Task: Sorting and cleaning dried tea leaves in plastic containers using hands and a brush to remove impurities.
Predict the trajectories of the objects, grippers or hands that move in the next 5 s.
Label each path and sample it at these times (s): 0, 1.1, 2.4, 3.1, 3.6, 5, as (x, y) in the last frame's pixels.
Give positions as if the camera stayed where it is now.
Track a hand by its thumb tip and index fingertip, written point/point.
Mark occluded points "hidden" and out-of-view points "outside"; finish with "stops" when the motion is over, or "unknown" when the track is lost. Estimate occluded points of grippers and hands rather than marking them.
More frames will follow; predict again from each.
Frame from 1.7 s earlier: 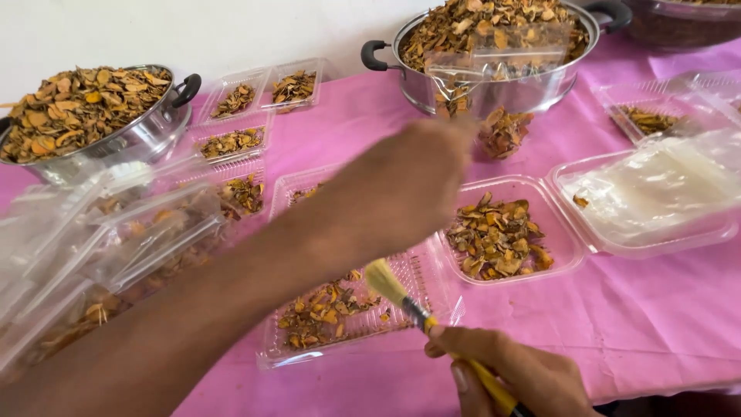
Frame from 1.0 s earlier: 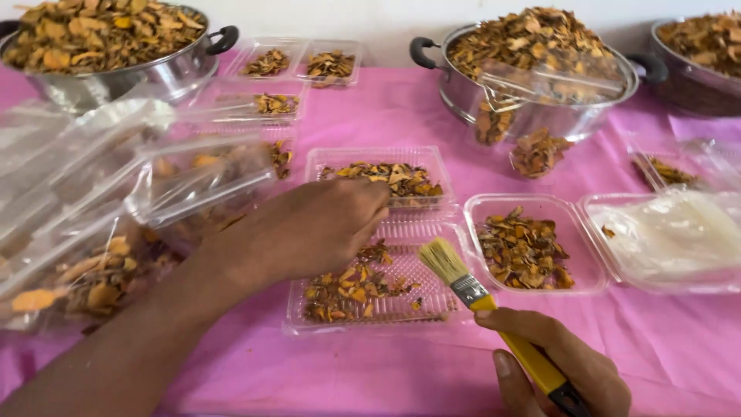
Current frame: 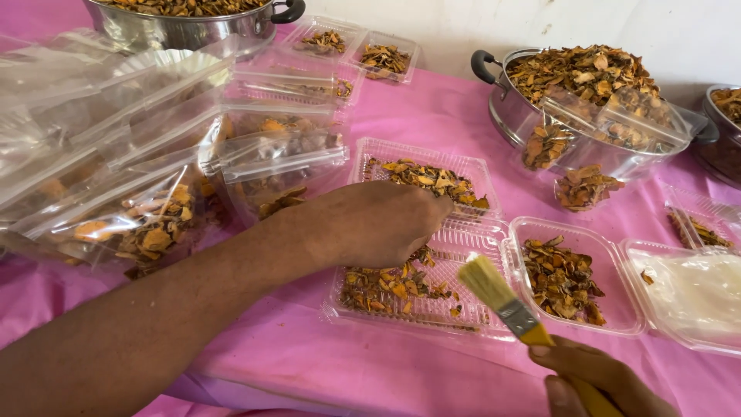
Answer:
yellow-handled paintbrush: hidden (467, 289) (564, 265) (582, 256) (614, 271) (574, 263)
left hand: (406, 232)/(415, 239) (455, 163)/(448, 180) (406, 279)/(394, 266) (416, 277)/(436, 270) (410, 282)/(391, 251) (411, 281)/(407, 271)

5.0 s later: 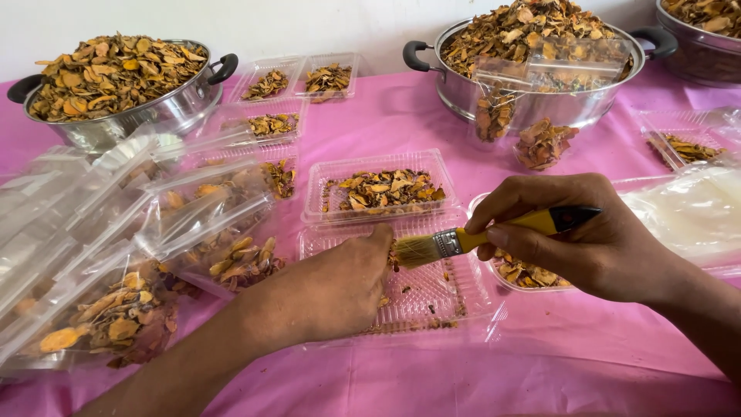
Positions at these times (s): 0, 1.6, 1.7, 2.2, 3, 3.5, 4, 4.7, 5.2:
yellow-handled paintbrush: (489, 235) (458, 304) (480, 302) (487, 307) (522, 297) (525, 297) (537, 289) (511, 245) (558, 356)
left hand: (373, 288)/(369, 279) (389, 230)/(393, 236) (391, 229)/(393, 226) (391, 224)/(404, 227) (389, 234)/(387, 244) (389, 233)/(392, 240) (406, 252)/(394, 263) (403, 273)/(404, 254) (446, 236)/(466, 247)
right hand: (490, 237)/(469, 233) (502, 342)/(501, 297) (491, 353)/(470, 312) (511, 370)/(498, 336) (554, 318)/(526, 290) (547, 318)/(520, 302) (568, 302)/(542, 285) (534, 228)/(518, 233) (581, 368)/(548, 340)

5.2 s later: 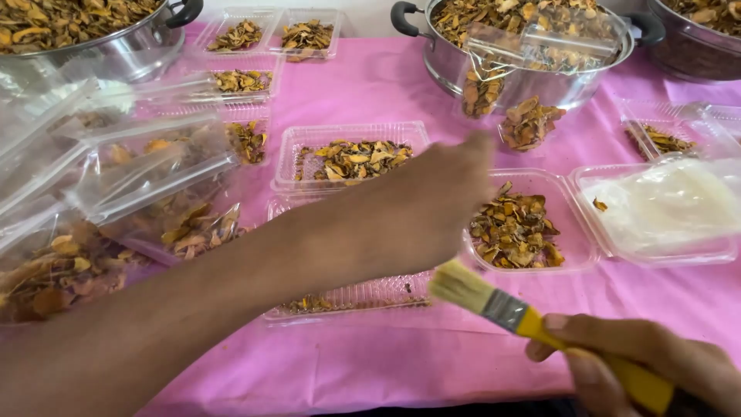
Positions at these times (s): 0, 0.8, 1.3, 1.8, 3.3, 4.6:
yellow-handled paintbrush: (553, 335) (548, 273) (436, 259) (398, 247) (390, 255) (410, 182)
left hand: (441, 208)/(461, 221) (382, 237)/(383, 234) (310, 300)/(330, 259) (341, 286)/(348, 255) (314, 274)/(303, 264) (281, 261)/(274, 265)
right hand: (576, 347)/(545, 318) (554, 288)/(531, 268) (411, 286)/(386, 261) (383, 257)/(376, 258) (352, 267)/(368, 281) (344, 197)/(383, 240)

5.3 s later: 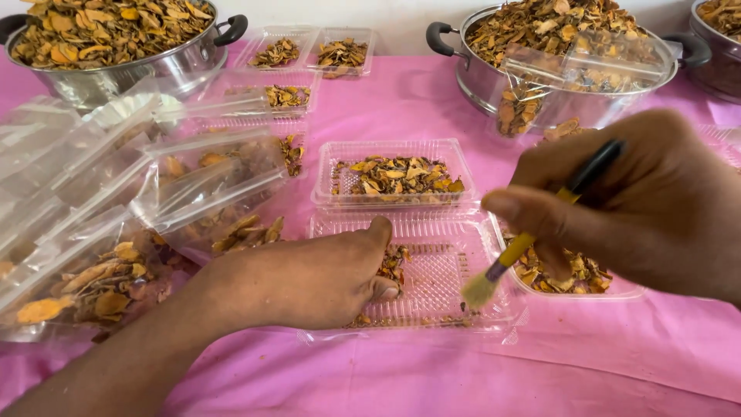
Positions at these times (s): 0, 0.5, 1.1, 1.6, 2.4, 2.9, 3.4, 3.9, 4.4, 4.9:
yellow-handled paintbrush: (535, 227) (520, 218) (513, 199) (520, 228) (513, 232) (473, 246) (488, 240) (479, 250) (481, 249) (548, 297)
left hand: (375, 301)/(367, 270) (368, 285)/(362, 250) (393, 287)/(377, 251) (372, 280)/(392, 226) (356, 273)/(376, 227) (343, 276)/(325, 275) (402, 288)/(373, 233) (394, 302)/(377, 264) (382, 285)/(377, 262) (387, 240)/(371, 257)
right hand: (481, 205)/(540, 269) (466, 194)/(526, 242) (484, 187)/(483, 214) (521, 216)/(490, 226) (515, 220)/(490, 225) (466, 261)/(452, 247) (485, 238)/(470, 238) (478, 250)/(459, 253) (479, 248)/(461, 249) (569, 310)/(545, 286)

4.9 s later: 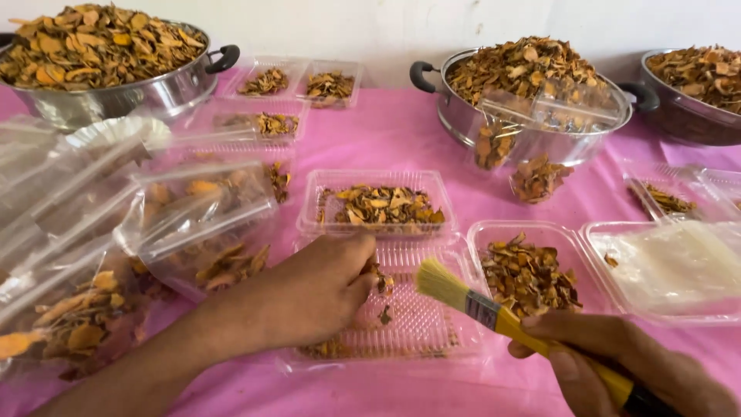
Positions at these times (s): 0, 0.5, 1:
yellow-handled paintbrush: (527, 332) (468, 339) hidden
left hand: (375, 274)/(359, 291) (401, 266)/(402, 270) (397, 247)/(395, 250)
right hand: (546, 345)/(524, 321) (514, 343)/(482, 354) unknown

